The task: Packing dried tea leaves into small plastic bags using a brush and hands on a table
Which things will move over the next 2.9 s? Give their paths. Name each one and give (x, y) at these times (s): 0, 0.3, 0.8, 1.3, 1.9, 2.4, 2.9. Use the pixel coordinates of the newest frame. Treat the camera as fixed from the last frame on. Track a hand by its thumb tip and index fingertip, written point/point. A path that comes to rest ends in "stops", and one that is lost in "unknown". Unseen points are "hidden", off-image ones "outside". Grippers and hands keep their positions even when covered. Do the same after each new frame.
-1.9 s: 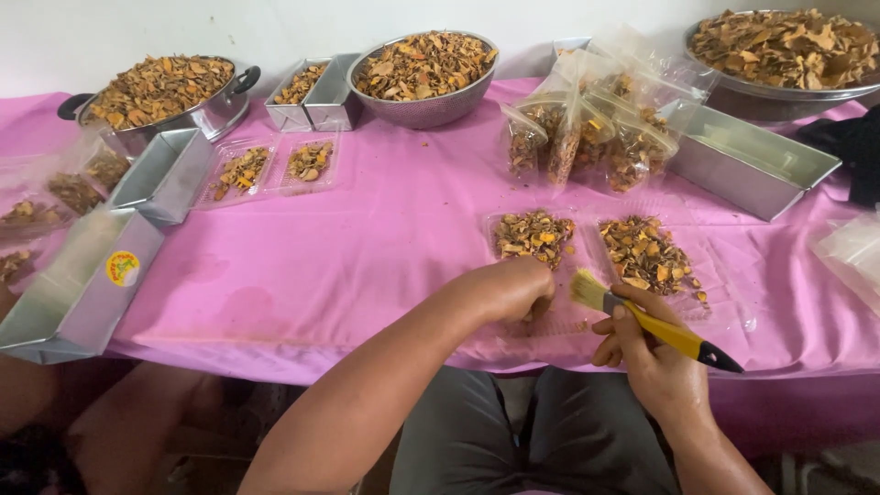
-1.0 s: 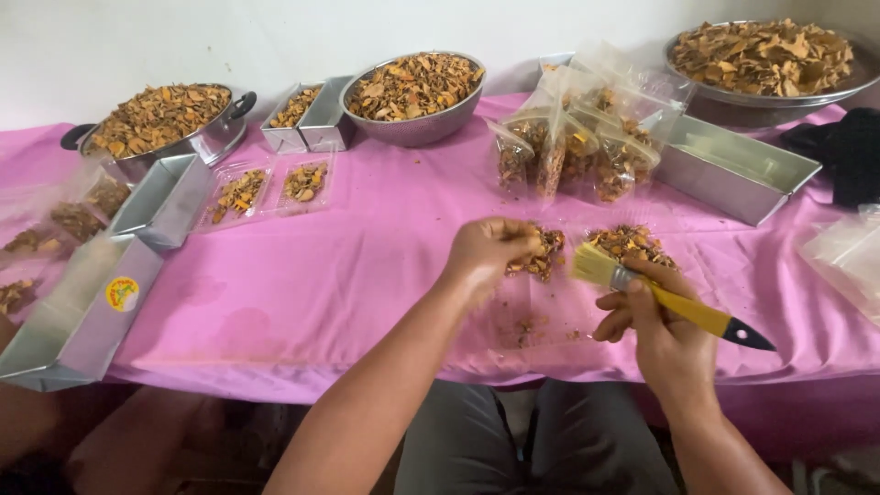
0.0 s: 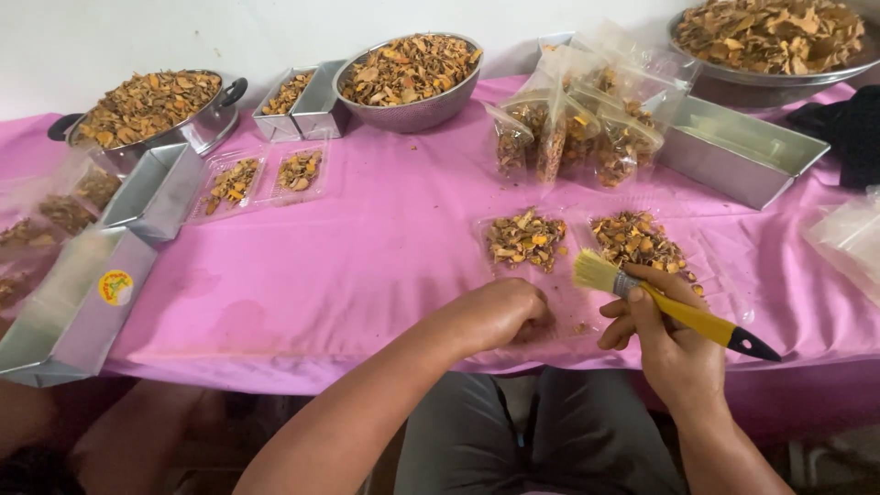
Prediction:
yellow-handled brush: (674, 307) (671, 308) (642, 315) (689, 277) (620, 333) (609, 337) (702, 308)
left hand: (526, 329)/(517, 342) (523, 321)/(526, 342) (547, 261)/(547, 254) (555, 244)/(556, 234) (510, 325)/(519, 302) (490, 452)/(484, 451) (462, 431)/(451, 403)
right hand: (636, 289)/(624, 272) (634, 291)/(622, 272) (605, 304)/(594, 283) (657, 261)/(646, 236) (604, 322)/(601, 288) (589, 329)/(581, 293) (668, 296)/(675, 257)

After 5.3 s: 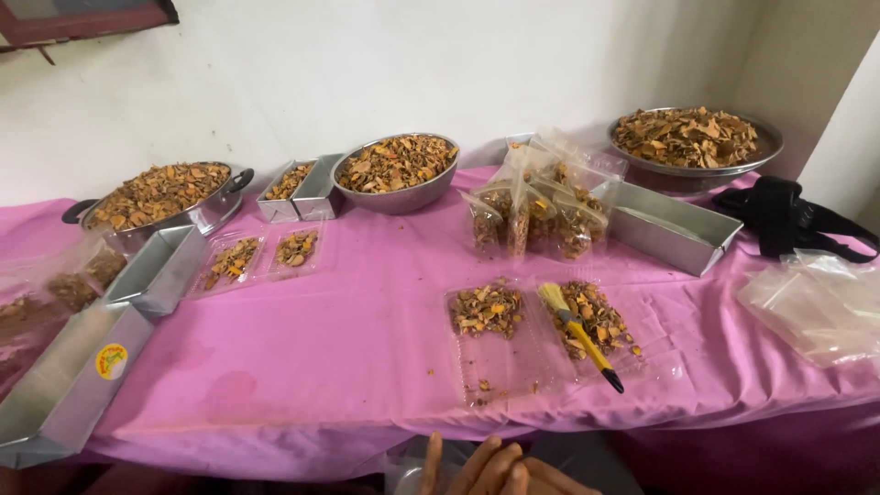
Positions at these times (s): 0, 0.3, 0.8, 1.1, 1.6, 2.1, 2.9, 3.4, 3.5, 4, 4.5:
small clear zip bag: (419, 470) (442, 462) (460, 476) (454, 471) outside (480, 438) (517, 489) (507, 481) (511, 485) (464, 448) (409, 322)
left hand: (521, 474)/(515, 462) (511, 491)/(494, 455) outside outside/(465, 493) (443, 494)/(406, 455) outside/(354, 471) outside/(506, 419) outside/(497, 423) outside/(501, 429) (476, 478)/(440, 383) (420, 350)/(407, 288)

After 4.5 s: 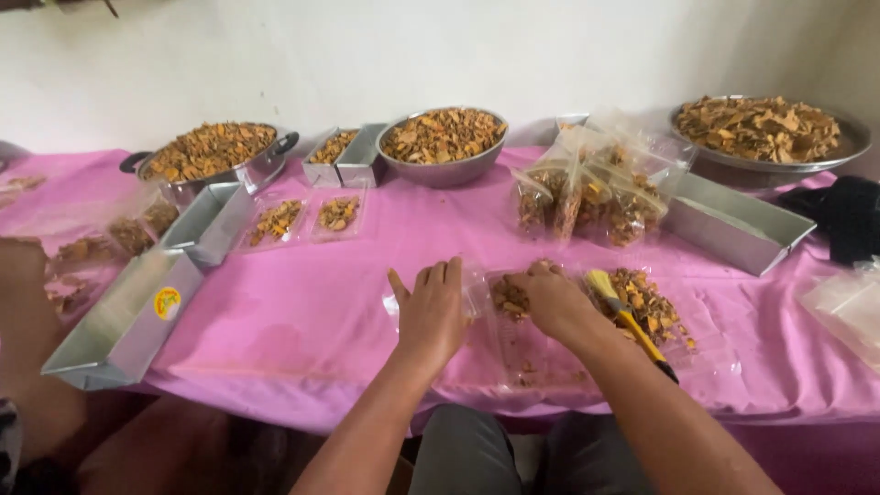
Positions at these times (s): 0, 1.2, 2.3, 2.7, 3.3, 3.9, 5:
small clear zip bag: (454, 296) (503, 302) (506, 275) (512, 283) (508, 291) (486, 287) (522, 292)
left hand: (462, 324)/(454, 262) (514, 315)/(517, 267) (541, 299)/(495, 233) (536, 305)/(503, 241) (509, 315)/(503, 251) (487, 312)/(470, 250) (514, 312)/(510, 265)
right hand: (533, 310)/(512, 289) (551, 288)/(539, 255) (526, 242)/(510, 234) (516, 271)/(512, 273) (504, 302)/(497, 290) (522, 274)/(509, 260) (542, 273)/(538, 256)

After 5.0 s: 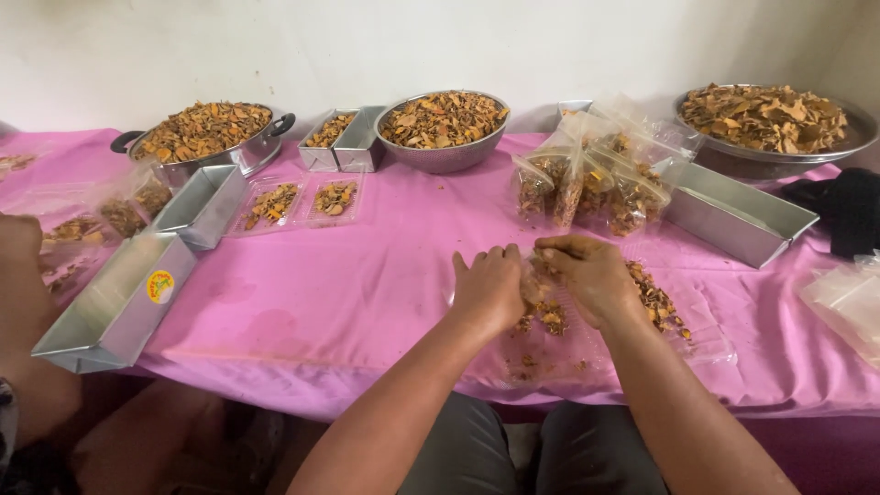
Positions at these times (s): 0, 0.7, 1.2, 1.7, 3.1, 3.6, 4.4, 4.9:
small clear zip bag: (523, 279) (532, 275) (528, 274) (524, 271) (483, 287) (504, 289) (521, 279) (514, 272)
left hand: (513, 299)/(511, 252) (545, 298)/(521, 235) (553, 301)/(529, 234) (543, 293)/(532, 229) (499, 290)/(502, 248) (517, 302)/(520, 254) (549, 289)/(532, 235) (521, 283)/(509, 216)
right hand: (543, 260)/(540, 242) (554, 240)/(539, 198) (549, 270)/(529, 273) (515, 294)/(518, 281) (547, 288)/(536, 271) (550, 272)/(542, 257) (532, 280)/(511, 277) (517, 278)/(508, 274)

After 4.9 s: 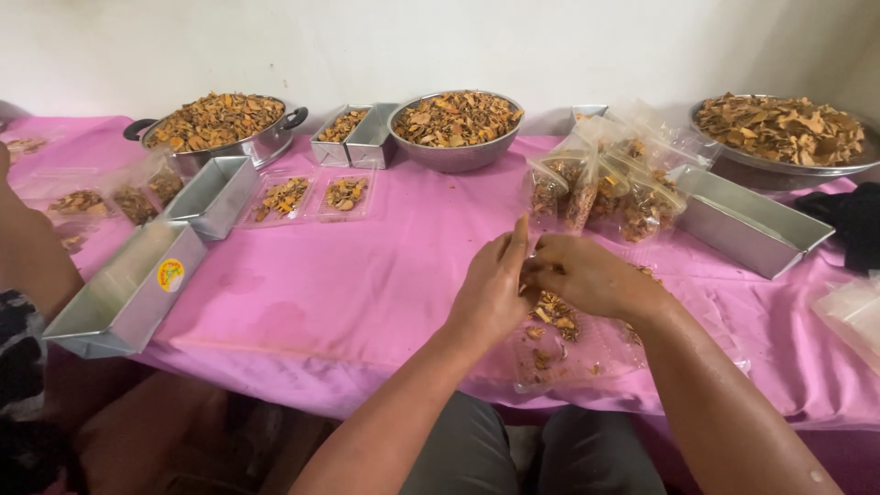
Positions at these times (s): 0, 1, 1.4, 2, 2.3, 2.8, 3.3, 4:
small clear zip bag: (527, 275) (451, 277) (449, 281) (534, 274) (537, 267) (534, 281) (484, 270) (466, 287)
left hand: (533, 286)/(524, 219) (458, 295)/(450, 242) (478, 280)/(474, 242) (539, 298)/(526, 250) (551, 286)/(525, 235) (567, 296)/(550, 244) (484, 284)/(474, 215) (482, 302)/(487, 224)
right hand: (529, 282)/(520, 277) (544, 301)/(520, 279) (543, 289)/(529, 284) (554, 261)/(549, 239) (547, 240)/(537, 237) (550, 272)/(534, 268) (559, 294)/(539, 261) (537, 302)/(514, 292)

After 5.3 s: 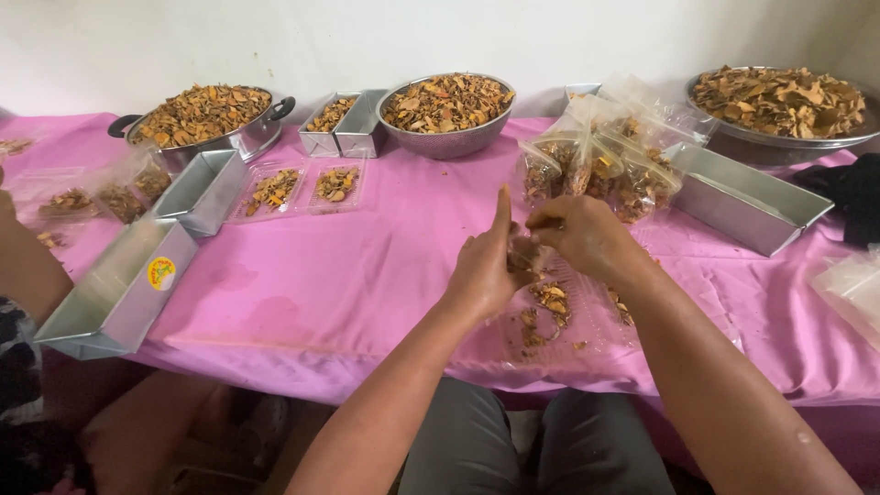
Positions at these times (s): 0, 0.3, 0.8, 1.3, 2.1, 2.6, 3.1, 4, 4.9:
small clear zip bag: (521, 256) (514, 247) (515, 241) (482, 246) (494, 250) (514, 241) (530, 243) (517, 254) (512, 248)
left hand: (535, 280)/(502, 188) (546, 269)/(486, 176) (544, 255)/(479, 165) (491, 262)/(460, 177) (506, 266)/(473, 182) (541, 257)/(484, 173) (523, 263)/(511, 227) (500, 239)/(504, 233) (540, 272)/(499, 201)
right hand: (537, 237)/(526, 226) (530, 237)/(522, 226) (526, 235)/(522, 239) (523, 241)/(531, 243) (510, 202)/(502, 198) (519, 234)/(512, 227) (546, 234)/(544, 214) (558, 245)/(545, 236) (537, 239)/(526, 239)

